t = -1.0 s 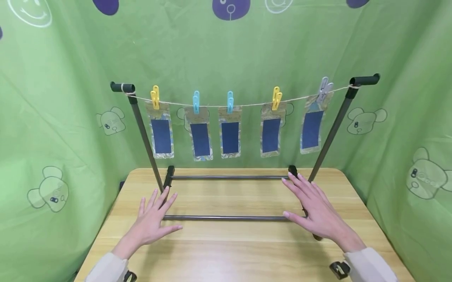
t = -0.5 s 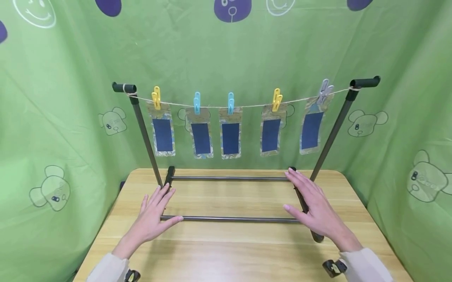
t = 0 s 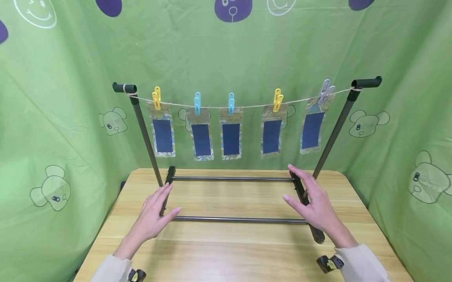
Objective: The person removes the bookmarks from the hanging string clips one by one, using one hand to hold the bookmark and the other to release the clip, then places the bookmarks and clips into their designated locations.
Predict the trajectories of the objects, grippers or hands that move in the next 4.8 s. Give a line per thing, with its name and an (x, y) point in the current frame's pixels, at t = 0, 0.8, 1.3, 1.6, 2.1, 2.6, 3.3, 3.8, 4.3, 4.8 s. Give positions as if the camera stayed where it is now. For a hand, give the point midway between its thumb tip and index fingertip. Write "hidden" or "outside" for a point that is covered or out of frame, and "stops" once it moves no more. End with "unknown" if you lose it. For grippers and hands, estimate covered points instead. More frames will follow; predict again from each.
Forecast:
left hand: (188, 195) (182, 189) (181, 187) (179, 184) (176, 181) (173, 178) (169, 176) (164, 172) (160, 170) (158, 166)
right hand: (297, 181) (291, 170) (285, 163) (281, 158) (269, 150) (262, 140) (243, 128) (234, 123) (224, 116) (214, 110)

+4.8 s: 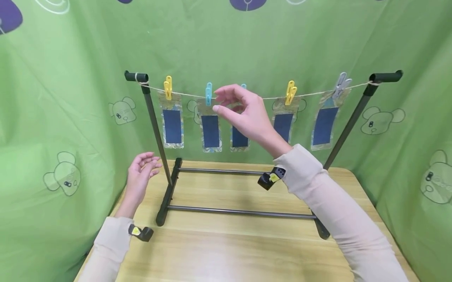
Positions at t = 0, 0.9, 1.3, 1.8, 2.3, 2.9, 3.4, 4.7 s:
left hand: (167, 157) (172, 152) (172, 151) (173, 150) (175, 149) stops
right hand: (227, 102) (207, 92) (199, 88) (191, 86) (186, 82) (182, 81) (183, 82) (180, 84)

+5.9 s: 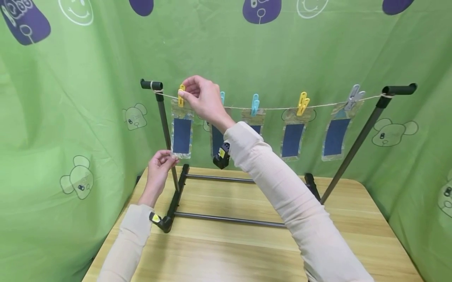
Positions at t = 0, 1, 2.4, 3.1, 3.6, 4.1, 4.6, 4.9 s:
yellow clothespin: (182, 96) (181, 91) (190, 91) (197, 95) (205, 101) (221, 104) (238, 108) (247, 111)
left hand: (187, 155) (186, 154) (186, 156) (186, 158) (186, 160) (185, 162) (184, 164) (183, 165)
right hand: (193, 91) (194, 88) (203, 85) (209, 87) (217, 93) (234, 95) (251, 99) (260, 103)

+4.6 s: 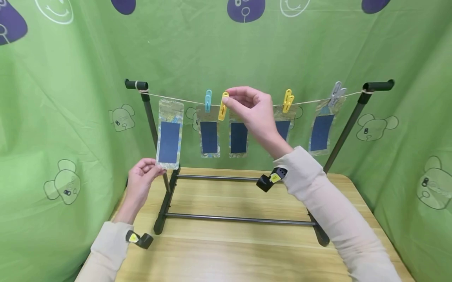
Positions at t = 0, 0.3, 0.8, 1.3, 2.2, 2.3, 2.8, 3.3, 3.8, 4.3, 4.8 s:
blue bookmark in patterned sleeve: (169, 136) (168, 137) (168, 138) (165, 142) (155, 152) (155, 152) (151, 156) (146, 160) (142, 165) (138, 175) (136, 184)
yellow clothespin: (223, 107) (232, 110) (240, 117) (256, 122) (284, 139) (287, 141) (301, 148) (318, 156) (337, 168) (347, 179) (348, 187)
left hand: (173, 164) (172, 166) (171, 168) (168, 172) (160, 181) (159, 182) (156, 185) (153, 189) (149, 193) (145, 201) (143, 209)
right hand: (236, 97) (245, 101) (253, 108) (269, 112) (298, 131) (300, 133) (313, 141) (330, 148) (351, 159) (358, 172) (359, 179)

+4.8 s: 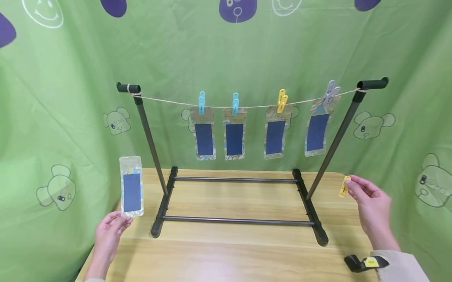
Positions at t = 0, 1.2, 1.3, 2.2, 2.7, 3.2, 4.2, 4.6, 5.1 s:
blue bookmark in patterned sleeve: (131, 187) (135, 194) (137, 195) (140, 200) (143, 204) stops
yellow clothespin: (345, 186) (348, 201) (349, 201) (341, 202) (340, 207) (336, 211) (330, 218) stops
left hand: (139, 213) (142, 217) (142, 218) (144, 220) (147, 224) stops
right hand: (355, 179) (358, 193) (358, 193) (347, 200) (350, 208) (346, 210) (341, 216) stops

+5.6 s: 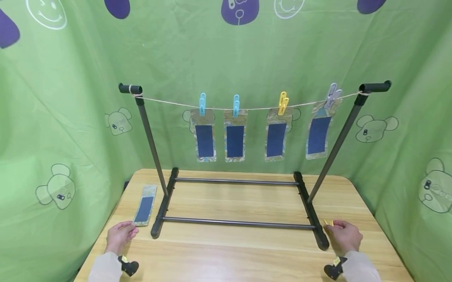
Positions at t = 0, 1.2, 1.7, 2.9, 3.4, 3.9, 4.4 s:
left hand: (146, 223) (139, 221) (139, 213) (141, 201) (144, 198) (147, 196) (148, 193)
right hand: (339, 223) (351, 214) (353, 209) (356, 197) (352, 193) (351, 192) (344, 188)

